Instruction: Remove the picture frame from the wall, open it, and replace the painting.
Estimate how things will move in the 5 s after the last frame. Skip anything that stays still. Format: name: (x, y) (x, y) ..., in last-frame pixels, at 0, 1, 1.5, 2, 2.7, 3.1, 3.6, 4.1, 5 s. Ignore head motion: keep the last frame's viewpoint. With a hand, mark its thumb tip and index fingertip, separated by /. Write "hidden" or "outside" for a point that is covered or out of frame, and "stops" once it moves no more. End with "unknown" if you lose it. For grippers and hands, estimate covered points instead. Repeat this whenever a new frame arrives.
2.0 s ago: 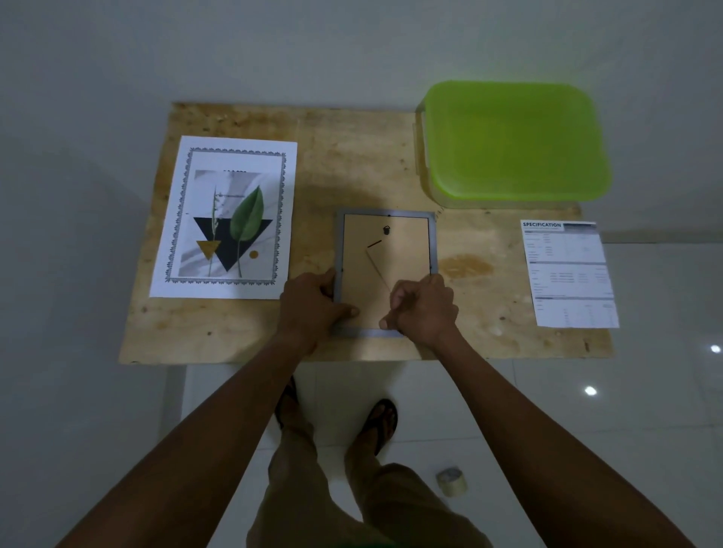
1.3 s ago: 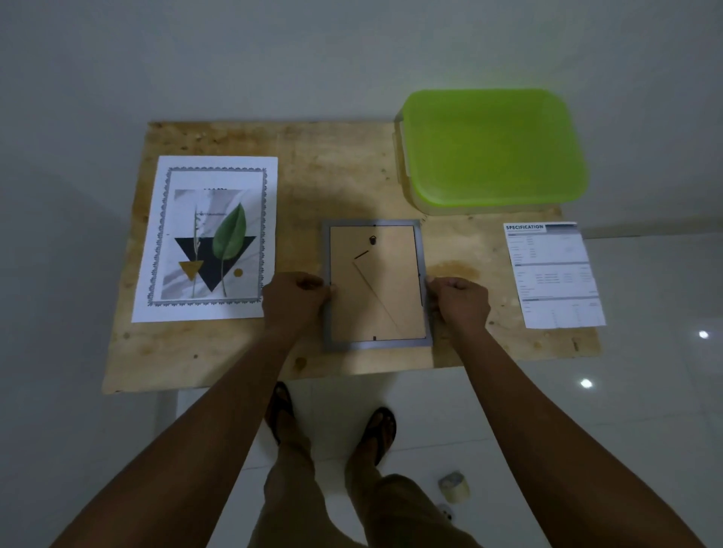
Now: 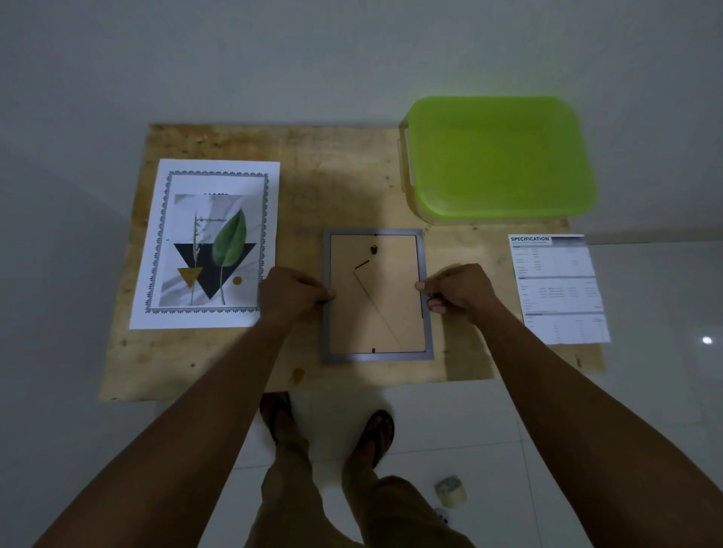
black picture frame with cactus print: (376, 295) (376, 295) (375, 295) (375, 294) (374, 296) (376, 300) (374, 299) (373, 299) (397, 204)
left hand: (336, 291)/(320, 287) (333, 290)/(314, 292) (345, 245)/(337, 225) (342, 241)/(333, 220) (344, 258)/(333, 224) (337, 277)/(324, 238) (329, 292)/(318, 270) (329, 290)/(320, 269) (356, 224)/(347, 185)
right hand: (415, 289)/(428, 294) (414, 276)/(426, 281) (386, 247)/(377, 229) (383, 243)/(376, 238) (385, 265)/(381, 239) (407, 265)/(403, 236) (418, 288)/(427, 278) (420, 289)/(417, 279) (380, 175)/(390, 166)

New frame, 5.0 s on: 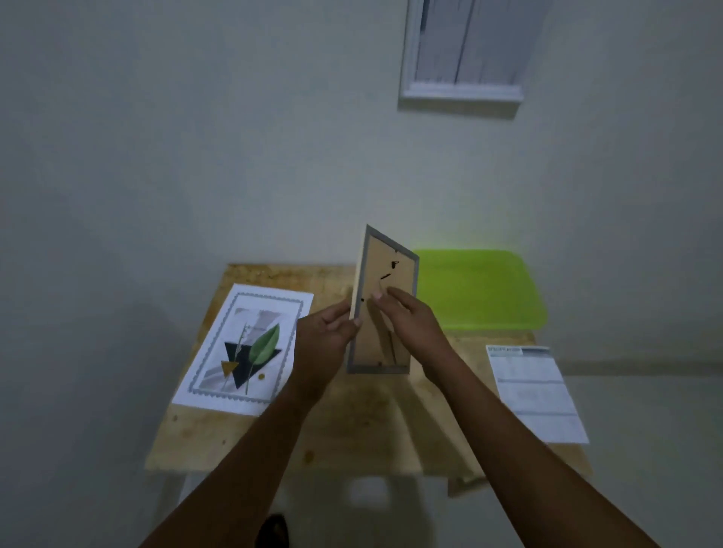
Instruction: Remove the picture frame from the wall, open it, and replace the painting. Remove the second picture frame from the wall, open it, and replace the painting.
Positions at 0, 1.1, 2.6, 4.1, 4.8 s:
black picture frame with cactus print: (383, 305) outside outside outside outside
left hand: (358, 315)/(354, 294) outside outside outside outside
right hand: (371, 287)/(381, 286) outside outside outside outside

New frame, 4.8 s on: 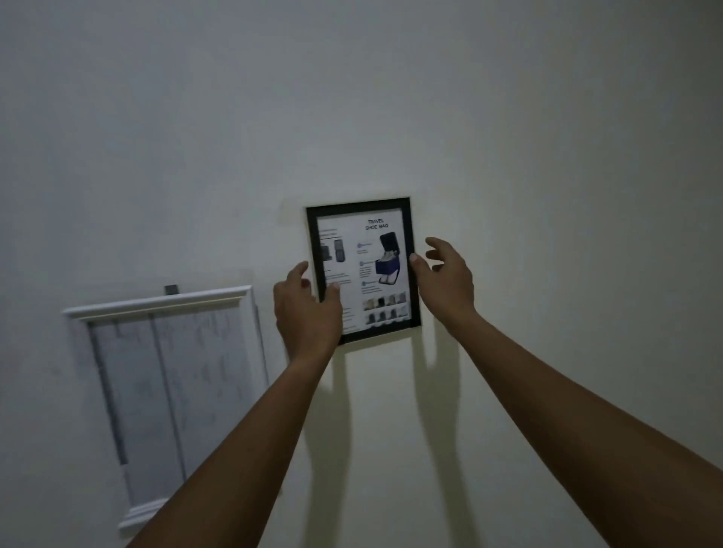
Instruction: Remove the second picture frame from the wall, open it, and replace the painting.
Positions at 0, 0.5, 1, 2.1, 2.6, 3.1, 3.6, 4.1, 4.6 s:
black picture frame with grey back: (364, 271) (365, 265) (329, 312) outside outside outside outside outside outside
travel shoe bag flyer: (364, 271) (364, 265) (328, 312) hidden hidden hidden hidden hidden hidden
left hand: (334, 281)/(302, 260) (328, 278)/(320, 277) (261, 341)/(259, 331) outside outside outside outside outside outside
right hand: (416, 252)/(427, 238) (420, 259)/(416, 256) (392, 305)/(390, 293) outside outside outside outside outside outside

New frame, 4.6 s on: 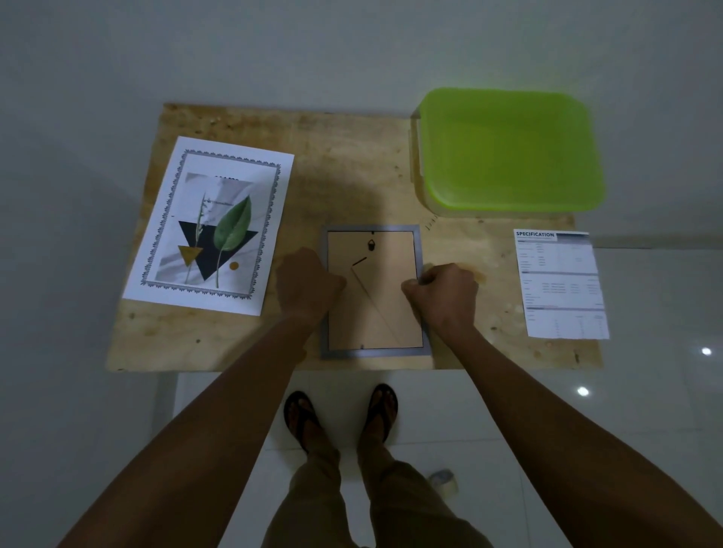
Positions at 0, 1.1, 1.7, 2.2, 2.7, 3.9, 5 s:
brown frame backing board: (374, 289) (373, 289) (374, 291) (374, 294) (374, 295) (375, 295) (377, 275)
left hand: (340, 283)/(322, 285) (324, 284)/(318, 290) (355, 230)/(355, 229) (368, 225)/(367, 225) (373, 228)/(366, 229) (366, 226)/(358, 230) (328, 312)/(323, 237)
right hand: (414, 288)/(425, 303) (419, 280)/(421, 286) (358, 355)/(363, 336) (358, 357)/(361, 340) (357, 355)/(358, 347) (357, 356)/(359, 352) (366, 278)/(386, 272)

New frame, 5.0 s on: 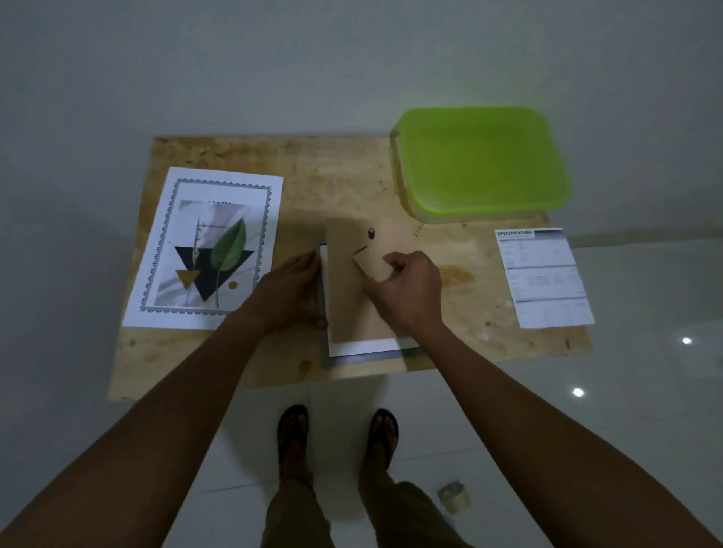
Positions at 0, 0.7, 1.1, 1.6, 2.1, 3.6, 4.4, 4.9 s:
black picture frame with grey back: (371, 303) (347, 303) (348, 302) (352, 302) (350, 302) (346, 298) (349, 299) (353, 281)
brown frame backing board: (374, 280) (446, 299) (448, 287) stops
travel shoe bag flyer: (364, 347) (364, 347) (364, 347) (319, 318) (289, 329) (309, 323) (340, 331) (357, 321)
left hand: (329, 321)/(318, 250) (310, 331)/(300, 267) (308, 328)/(295, 271) (306, 328)/(293, 285) (301, 327)/(290, 286) (301, 327)/(292, 290) (313, 326)/(307, 340) (312, 313)/(325, 305)
right hand: (364, 283)/(382, 276) (433, 294)/(449, 288) (406, 311)/(410, 289) (326, 344)/(342, 301) (320, 343)/(334, 311) (358, 344)/(355, 301) (366, 363)/(356, 326) (353, 338)/(349, 307)

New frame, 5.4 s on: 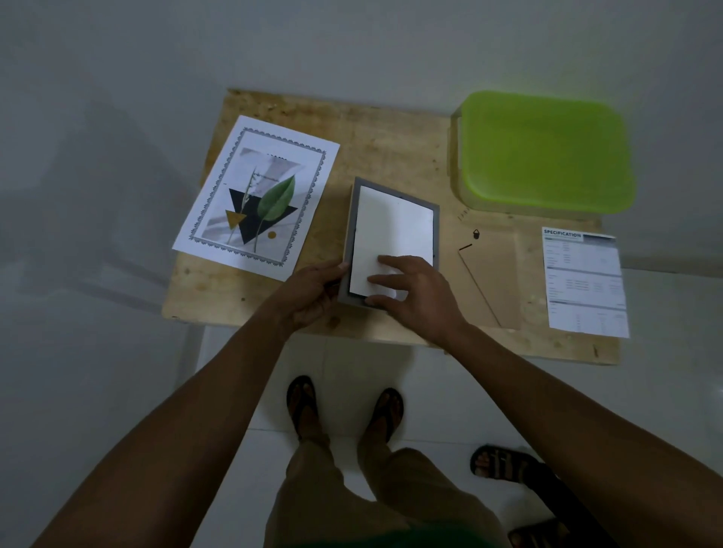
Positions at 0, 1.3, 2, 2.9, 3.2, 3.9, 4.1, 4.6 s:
travel shoe bag flyer: (392, 245) (399, 227) (424, 212) (597, 283) (584, 284) stops
left hand: (346, 266)/(361, 263) (341, 278)/(341, 270) (337, 292)/(341, 276) (510, 308)/(514, 269) (519, 309)/(512, 268) (523, 308)/(514, 266) (509, 303)/(495, 266) (344, 283)/(337, 262)
right hand: (369, 296)/(371, 278) (402, 264)/(398, 255) (456, 236)/(455, 224) (629, 323)/(638, 323) (613, 325)/(623, 331) (593, 317)/(620, 318) (557, 309)/(577, 301) (400, 278)/(401, 268)

